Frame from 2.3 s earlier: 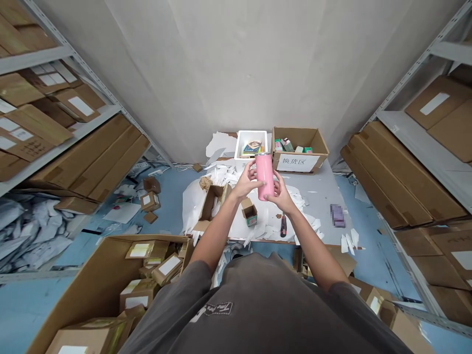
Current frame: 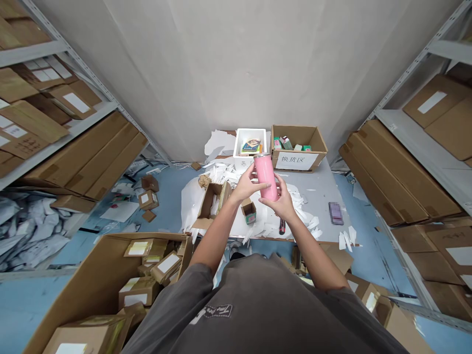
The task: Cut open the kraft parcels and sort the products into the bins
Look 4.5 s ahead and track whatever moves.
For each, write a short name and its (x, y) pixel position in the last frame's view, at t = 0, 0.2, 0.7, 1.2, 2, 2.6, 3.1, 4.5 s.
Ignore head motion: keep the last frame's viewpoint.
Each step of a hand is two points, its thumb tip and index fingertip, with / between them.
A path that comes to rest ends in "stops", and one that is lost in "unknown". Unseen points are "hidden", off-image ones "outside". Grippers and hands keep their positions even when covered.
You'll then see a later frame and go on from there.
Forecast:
pink tumbler: (265, 178) (266, 178) (264, 182) (249, 200) (250, 207) (248, 210) (246, 211) hidden
left hand: (271, 185)/(261, 157) (268, 185)/(259, 156) (265, 189)/(259, 162) (250, 196)/(252, 183) (248, 203)/(251, 194) (251, 213)/(251, 208) (245, 213)/(241, 207) (247, 212)/(247, 205)
right hand: (259, 199)/(274, 172) (260, 201)/(272, 172) (261, 202)/(270, 175) (252, 212)/(251, 194) (253, 203)/(258, 209) (253, 206)/(257, 210) stops

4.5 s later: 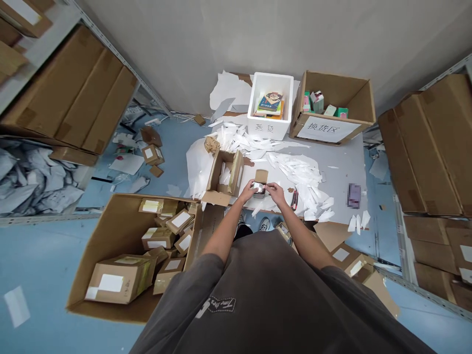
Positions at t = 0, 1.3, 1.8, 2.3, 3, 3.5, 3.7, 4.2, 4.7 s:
green product box with tumbler picture: (259, 190) (260, 192) (262, 182) (272, 171) (320, 95) (309, 93) stops
open kraft carton: (223, 176) (223, 176) (223, 176) (223, 176) (223, 176) (223, 176) (223, 176) (223, 179) (234, 176)
left hand: (259, 189)/(259, 180) (258, 197)/(259, 187) (260, 191)/(257, 179) (267, 183)/(263, 171) (317, 107)/(313, 90) (289, 107)/(286, 92) (260, 131)/(261, 120) (219, 196)/(221, 187) (220, 201)/(221, 201)
right hand: (265, 187)/(267, 188) (263, 196)/(261, 191) (261, 190)/(266, 176) (266, 182)/(275, 170) (318, 105)/(328, 92) (308, 100)/(312, 90) (283, 121)/(284, 110) (216, 188)/(217, 184) (236, 200)/(238, 200)

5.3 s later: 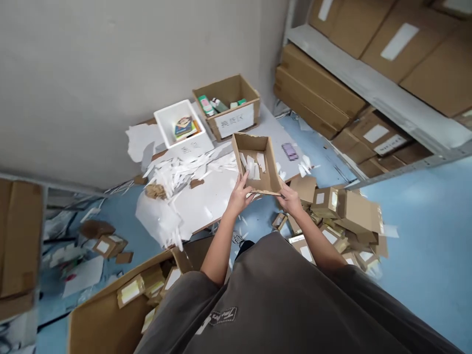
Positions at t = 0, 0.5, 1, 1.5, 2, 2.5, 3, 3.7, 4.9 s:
open kraft carton: (256, 165) (352, 190) (368, 215) (368, 215) hidden hidden hidden hidden hidden
taped kraft parcel with white label: outside outside outside outside outside outside outside outside (186, 212)
left hand: (253, 192)/(254, 192) (341, 209)/(342, 209) (348, 218)/(361, 213) (254, 209)/(250, 195) (173, 314)/(155, 312) outside outside outside (203, 236)/(190, 221)
right hand: (276, 194)/(276, 199) (365, 227)/(363, 229) (381, 244)/(398, 238) (289, 195)/(287, 180) (183, 274)/(162, 268) (130, 337)/(97, 344) (136, 349)/outside (177, 344)/outside (215, 224)/(194, 217)

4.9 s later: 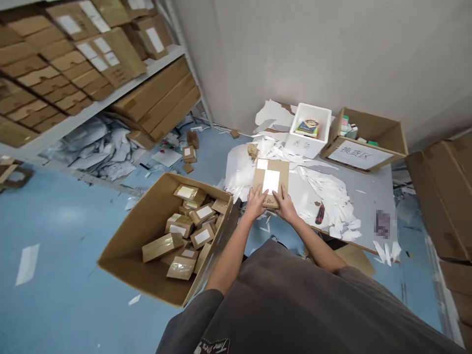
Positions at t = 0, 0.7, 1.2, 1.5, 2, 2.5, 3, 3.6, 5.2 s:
taped kraft parcel with white label: (270, 182) (291, 182) (290, 182) (291, 178) (297, 178) (297, 178) (291, 182) (293, 174) (292, 175)
left hand: (264, 208)/(267, 190) (283, 199)/(286, 181) (279, 200)/(283, 186) (280, 195)/(285, 182) (293, 175)/(294, 165) (287, 190)/(285, 170) (289, 173)/(281, 161) (285, 189)/(282, 173) (288, 180)/(279, 174)
right hand: (276, 209)/(271, 190) (288, 204)/(295, 186) (291, 203)/(294, 189) (291, 197)/(295, 186) (307, 172)/(308, 170) (299, 195)/(307, 182) (301, 175)/(308, 168) (293, 194)/(301, 182) (296, 185)/(301, 180)

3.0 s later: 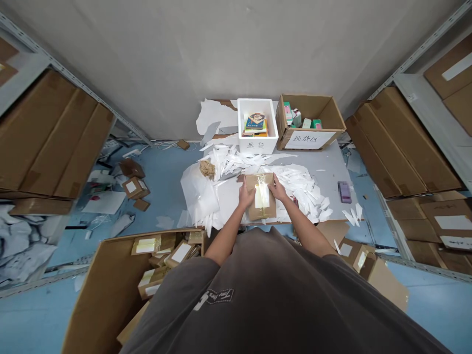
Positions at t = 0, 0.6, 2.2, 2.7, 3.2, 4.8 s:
taped kraft parcel with white label: (260, 196) (259, 186) (259, 185) (261, 189) stops
left hand: (255, 187)/(243, 176) (257, 205)/(249, 188) (257, 192)/(247, 186) (257, 204)/(253, 180) (261, 202)/(251, 179) (257, 204)/(254, 178)
right hand: (267, 184)/(272, 172) (267, 206)/(270, 190) (267, 194)/(269, 185) (292, 201)/(293, 198) (297, 204)/(301, 204) unknown

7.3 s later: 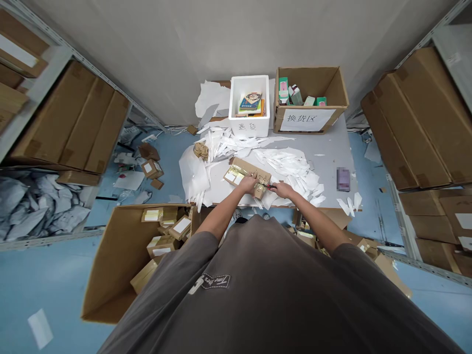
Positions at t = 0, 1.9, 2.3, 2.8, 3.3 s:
red and black utility knife: hidden hidden (259, 162) (265, 191) (269, 169)
left hand: (251, 198)/(257, 184) (254, 181)/(252, 168) (236, 185)/(228, 174) (237, 197)/(246, 187) (248, 200)/(250, 184)

